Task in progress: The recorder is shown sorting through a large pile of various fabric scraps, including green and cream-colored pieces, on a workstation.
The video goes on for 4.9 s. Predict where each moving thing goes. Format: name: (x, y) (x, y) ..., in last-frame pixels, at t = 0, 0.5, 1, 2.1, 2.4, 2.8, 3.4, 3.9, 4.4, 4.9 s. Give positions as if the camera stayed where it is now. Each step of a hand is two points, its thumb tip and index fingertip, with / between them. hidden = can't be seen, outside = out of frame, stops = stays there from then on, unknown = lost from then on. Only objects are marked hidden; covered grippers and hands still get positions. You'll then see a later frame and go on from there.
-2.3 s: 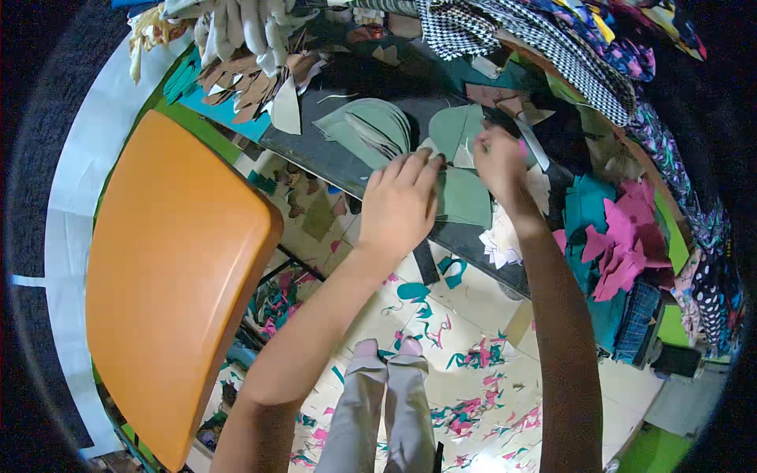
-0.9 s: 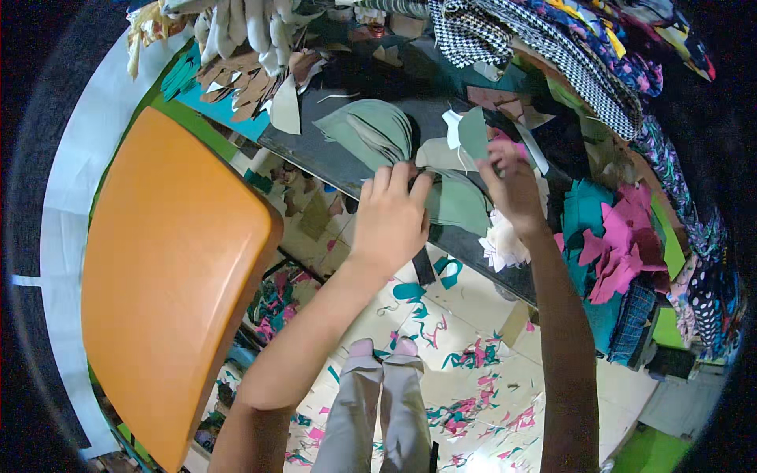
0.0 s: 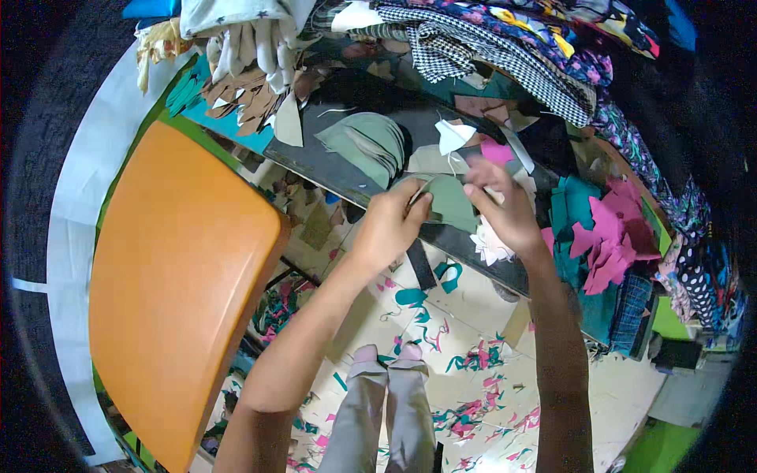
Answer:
thin stack of green semicircle fabric pieces: (450, 207) (430, 197) stops
pale green semicircle fabric piece: (433, 160) (433, 160) (433, 160) (431, 189) (430, 194) (433, 196) (433, 196) (433, 196) hidden hidden
tan ribbed semicircle fabric piece: hidden hidden hidden hidden hidden hidden (530, 178) (468, 227) (446, 213) (439, 199)
left hand: (427, 195)/(424, 191) (417, 207)/(412, 195) (442, 246)/(439, 215) (424, 206)/(430, 211) (414, 199)/(419, 196) (436, 236)/(437, 207) (433, 226)/(437, 203) (406, 202)/(404, 178) (406, 237)/(418, 217) (425, 244)/(440, 217)
right hand: (471, 191)/(470, 177) (457, 207)/(467, 195) (471, 170)/(480, 160) (451, 211)/(451, 169) (458, 198)/(459, 187) (472, 187)/(478, 169) (551, 160)/(545, 148) (436, 190)/(414, 162) (417, 192)/(375, 185) (520, 148)/(522, 142)

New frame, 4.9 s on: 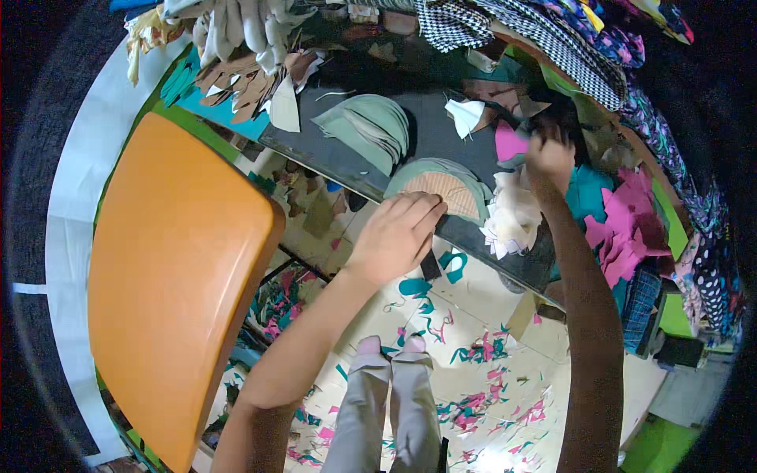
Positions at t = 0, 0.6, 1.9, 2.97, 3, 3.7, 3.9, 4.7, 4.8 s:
thick stack of green semicircle fabric pieces: (368, 129) (368, 129) (368, 129) (355, 119) (357, 117) (395, 90) (403, 95) (391, 100) (389, 101)
thin stack of green semicircle fabric pieces: (440, 170) (440, 170) (422, 165) (328, 135) (328, 134) (372, 100) (380, 105) (371, 107) (368, 107)
tan ribbed semicircle fabric piece: (445, 192) (445, 192) (422, 180) (311, 156) (311, 155) (355, 109) (356, 110) (362, 113) (358, 117)
small green semicircle fabric piece: hidden (539, 119) (444, 206) (366, 166) (366, 165) (405, 118) (412, 130) (392, 135) (391, 138)
left hand: (428, 236)/(444, 207) (429, 225)/(442, 197) (416, 240)/(424, 205) (367, 183)/(342, 151) (365, 179)/(340, 149) (411, 130)/(380, 101) (412, 149)/(390, 113) (400, 164)/(387, 138) (398, 166)/(387, 141)
right hand: (527, 135)/(530, 129) (557, 136)/(562, 133) (444, 200)/(455, 148) (367, 157)/(379, 91) (366, 157)/(388, 87) (398, 114)/(412, 69) (411, 119)/(429, 71) (405, 130)/(419, 76) (403, 133)/(414, 78)

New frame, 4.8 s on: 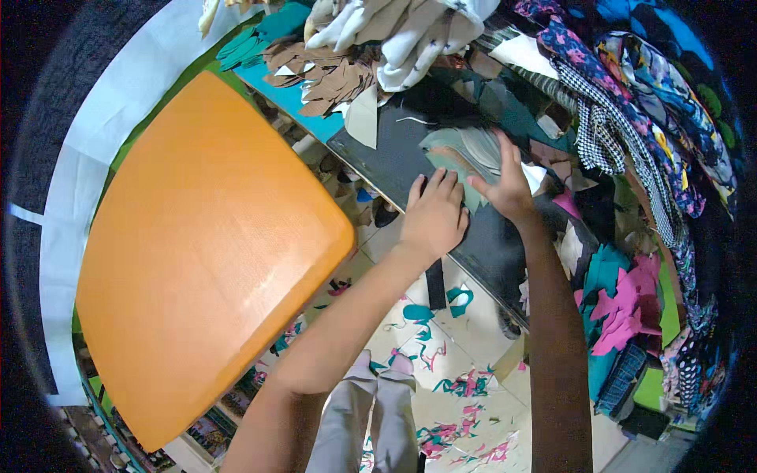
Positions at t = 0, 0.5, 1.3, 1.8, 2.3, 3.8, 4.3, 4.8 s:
thick stack of green semicircle fabric pieces: (473, 145) (482, 150) (469, 148) (478, 156) (483, 158) (485, 187) (492, 150) (493, 142)
thin stack of green semicircle fabric pieces: (455, 147) (457, 146) (448, 150) (469, 170) (477, 175) (480, 206) (482, 159) (477, 150)
tan ribbed semicircle fabric piece: (445, 154) (447, 154) (439, 158) (463, 177) (465, 182) hidden hidden (475, 163)
small green semicircle fabric piece: (462, 180) (465, 184) (458, 184) (476, 196) (483, 202) (484, 223) (483, 176) (487, 189)
left hand: (463, 210)/(458, 182) (454, 218)/(455, 178) (446, 222)/(453, 181) (444, 211)/(445, 162) (463, 192)/(447, 128) (458, 201)/(463, 162) (453, 178)/(457, 132) (455, 203)/(456, 159)
right hand: (473, 177)/(498, 129) (469, 171)/(520, 127) (471, 178)/(494, 135) (488, 190)/(497, 142) (494, 195)/(503, 146) (483, 212)/(496, 167) (493, 175)/(516, 141) (510, 186)/(536, 158)

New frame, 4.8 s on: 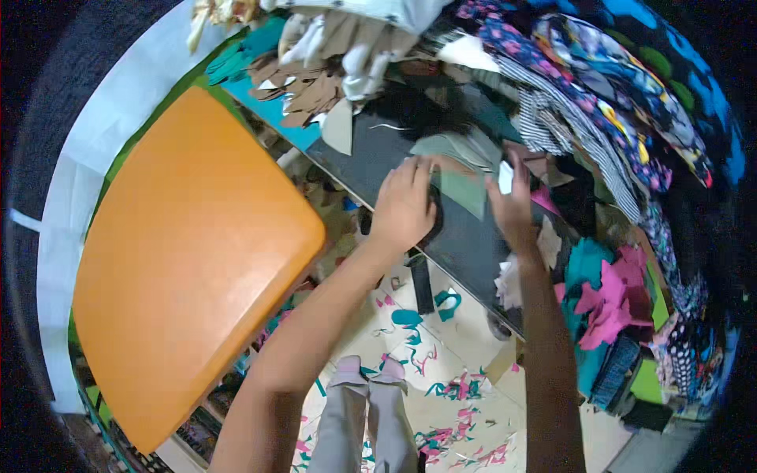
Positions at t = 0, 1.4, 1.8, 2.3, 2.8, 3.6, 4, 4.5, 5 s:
bunch of white and cream fabric pieces: (510, 281) (529, 266) (508, 254) (498, 253) (487, 246) (483, 252) (491, 252) (478, 249) (482, 244)
jagged cream fabric piece: hidden (532, 241) (530, 244) (544, 245) (539, 258) (558, 275) stops
left hand: (431, 203)/(429, 161) (523, 268)/(513, 254) (506, 251)/(500, 248) (492, 233)/(492, 235) (475, 241)/(479, 245) (466, 231)/(475, 241) (473, 233)/(480, 237) (460, 245)/(465, 245) (464, 239)/(475, 240)
right hand: (484, 185)/(511, 157) (538, 252)/(540, 244) (544, 249)/(552, 238) (550, 241)/(555, 240) (542, 249)/(546, 234) (537, 264)/(538, 255) (508, 245)/(513, 242) (537, 247)/(535, 246) (507, 269)/(505, 265)

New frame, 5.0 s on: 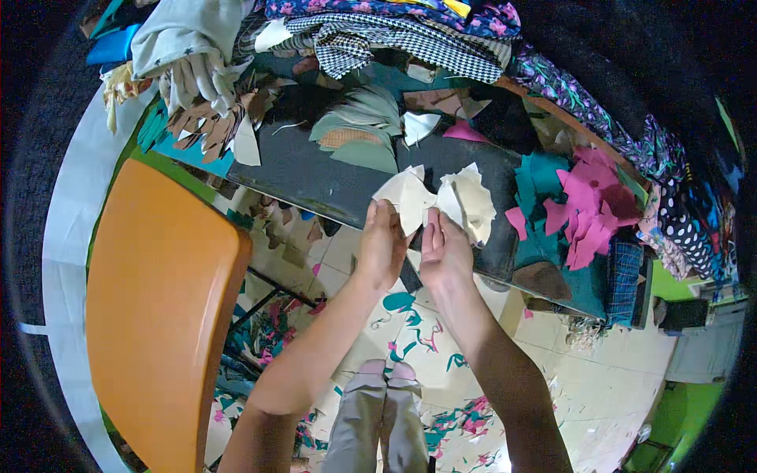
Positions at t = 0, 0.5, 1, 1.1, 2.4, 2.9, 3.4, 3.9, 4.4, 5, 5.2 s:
bunch of white and cream fabric pieces: (406, 197) (421, 194) (407, 198) (413, 205) (408, 216) (415, 221) (416, 208) (414, 215) (420, 226) (421, 237) (414, 222)
jagged cream fabric piece: (471, 201) (471, 201) (471, 201) (471, 201) (480, 195) (466, 182) stops
left hand: (384, 200)/(398, 197) (399, 204)/(412, 206) (394, 207)/(397, 200) (396, 212)/(400, 203) (399, 226)/(399, 215) (394, 208)/(404, 208) (390, 202)/(399, 196) (390, 206)/(396, 200) (399, 211)/(407, 207) (406, 219)/(410, 220) (399, 217)/(405, 216)
right hand: (445, 214)/(444, 211) (448, 205)/(449, 204) (452, 208)/(457, 206) (441, 208)/(445, 201) (487, 194)/(500, 177) (446, 226)/(432, 222) (444, 199)/(448, 182) (466, 198)/(453, 191) (424, 213)/(416, 193) (433, 224)/(426, 218) (439, 211)/(439, 206)

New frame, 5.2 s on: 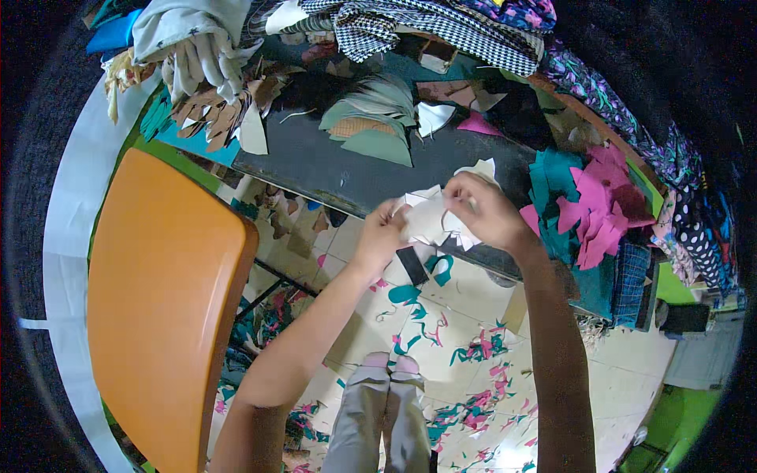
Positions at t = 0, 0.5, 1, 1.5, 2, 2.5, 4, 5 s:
bunch of white and cream fabric pieces: (425, 216) (430, 202) (431, 219) (425, 220) (432, 222) (423, 231) (421, 225) (375, 184)
left hand: (408, 210)/(415, 209) (404, 199)/(414, 197) (412, 196)/(425, 199) (403, 197)/(420, 204) (409, 224)/(417, 215) (405, 217)/(418, 215) (414, 216)/(418, 214) (352, 199)/(342, 169)
right hand: (450, 205)/(450, 200) (460, 200)/(463, 190) (449, 204)/(444, 194) (447, 227)/(445, 210) (454, 216)/(449, 206) (444, 235)/(435, 216) (427, 229)/(423, 196) (424, 186)/(418, 165)

